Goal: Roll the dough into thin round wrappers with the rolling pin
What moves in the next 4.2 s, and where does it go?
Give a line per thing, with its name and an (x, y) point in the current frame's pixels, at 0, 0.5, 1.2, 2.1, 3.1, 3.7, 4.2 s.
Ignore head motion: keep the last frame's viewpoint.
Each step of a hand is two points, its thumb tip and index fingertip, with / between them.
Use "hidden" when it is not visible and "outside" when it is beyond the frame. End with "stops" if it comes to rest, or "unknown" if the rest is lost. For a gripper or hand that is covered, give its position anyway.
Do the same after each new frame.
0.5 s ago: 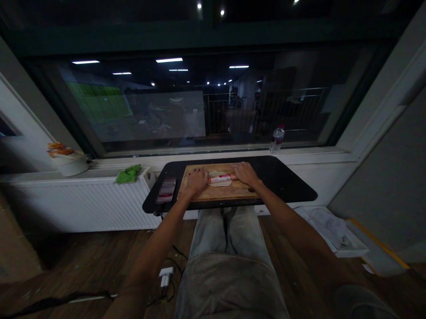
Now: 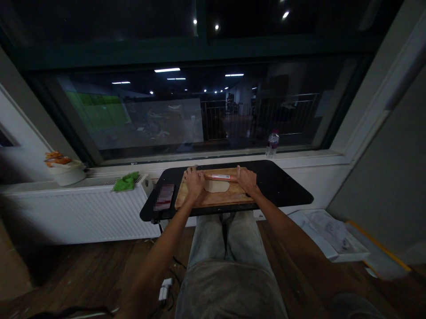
wooden rolling pin with red and white label: (219, 177) (222, 173) (223, 173) (216, 181) (215, 183) (214, 185) (215, 188)
left hand: (201, 171)/(199, 166) (231, 185)/(215, 176) (221, 198)/(224, 179) (200, 174)/(202, 174) (200, 182)/(201, 182) (199, 184)/(200, 183) (199, 185)/(200, 184)
right hand: (237, 168)/(239, 173) (242, 165)/(242, 174) (242, 165)/(242, 174) (232, 168)/(235, 176) (227, 178)/(224, 176) (227, 178)/(227, 179) (228, 183)/(228, 179)

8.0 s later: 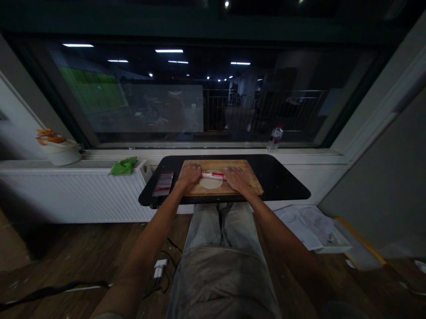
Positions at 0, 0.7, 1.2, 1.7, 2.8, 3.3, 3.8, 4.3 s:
left hand: (199, 170)/(199, 170) (200, 171)/(199, 172) (198, 172)/(198, 176) (196, 178)/(197, 179) (197, 174)/(197, 172) (198, 169)/(197, 169) stops
right hand: (225, 169)/(226, 171) (225, 170)/(226, 171) (226, 176)/(229, 176) (227, 181)/(227, 177) (226, 173)/(226, 171) (223, 171)/(224, 171) (220, 184)/(222, 179) (210, 197)/(212, 185)

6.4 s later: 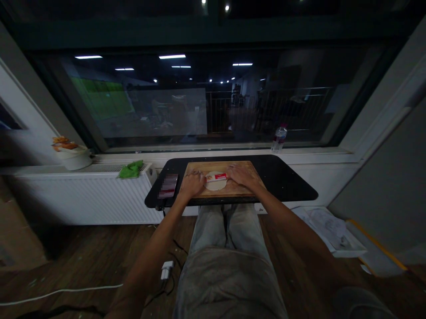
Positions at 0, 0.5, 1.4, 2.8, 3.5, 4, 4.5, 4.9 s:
wooden rolling pin with red and white label: (217, 177) (217, 181) (218, 188) (217, 178) (217, 181) (217, 184) stops
left hand: (201, 176)/(202, 176) (201, 180)/(203, 176) (202, 186)/(205, 182) (203, 173)/(205, 170) (203, 176)/(202, 177) (200, 180)/(203, 178) stops
right hand: (229, 173)/(226, 172) (232, 175)/(228, 173) (234, 187)/(228, 181) (230, 171)/(229, 171) (230, 175)/(231, 176) (232, 182)/(230, 178) (233, 188)/(229, 180) (233, 188)/(229, 179)

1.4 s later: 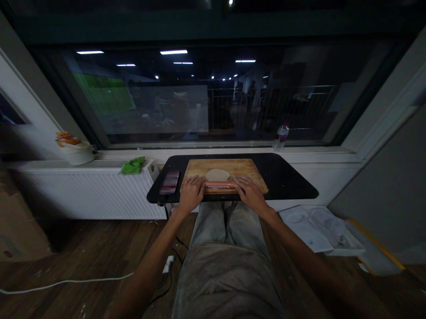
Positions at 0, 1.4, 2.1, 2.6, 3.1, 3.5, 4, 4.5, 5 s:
wooden rolling pin with red and white label: (219, 185) (218, 176) (219, 179) (218, 181) (217, 185) (217, 184) (218, 178) (218, 173) (218, 173)
left hand: (203, 183)/(206, 180) (204, 171)/(207, 168) (204, 174)/(204, 175) (202, 177)/(204, 175) (201, 178)/(203, 175) (201, 178)/(203, 175) (204, 171)/(205, 170) (206, 165)/(204, 167) (206, 166)/(203, 167)
right hand: (235, 185)/(229, 178) (232, 169)/(231, 169) (232, 173)/(233, 173) (233, 180)/(231, 176) (234, 186)/(230, 178) (234, 185)/(230, 177) (232, 172)/(231, 172) (231, 164)/(231, 165) (231, 168)/(228, 165)

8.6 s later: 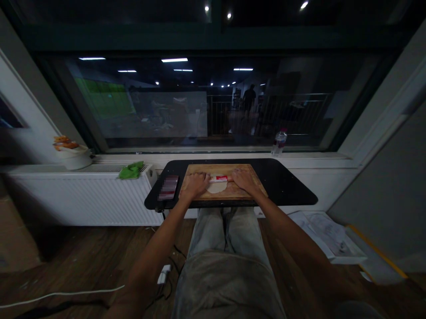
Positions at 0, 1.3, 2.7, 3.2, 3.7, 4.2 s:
wooden rolling pin with red and white label: (220, 179) (221, 183) (219, 180) (220, 177) (223, 168) (221, 172)
flat round dough wrapper: (217, 184) (217, 184) (217, 184) (217, 184) (221, 179) (227, 187)
left hand: (209, 176)/(206, 177) (207, 175)/(207, 175) (216, 191)/(209, 177) (210, 185)/(206, 170) (228, 182)/(215, 172) (227, 188)/(229, 182)
right hand: (234, 174)/(232, 175) (231, 180)/(232, 178) (233, 172)/(232, 172) (237, 166)/(238, 174) (246, 162)/(243, 171) (244, 164)/(243, 171)

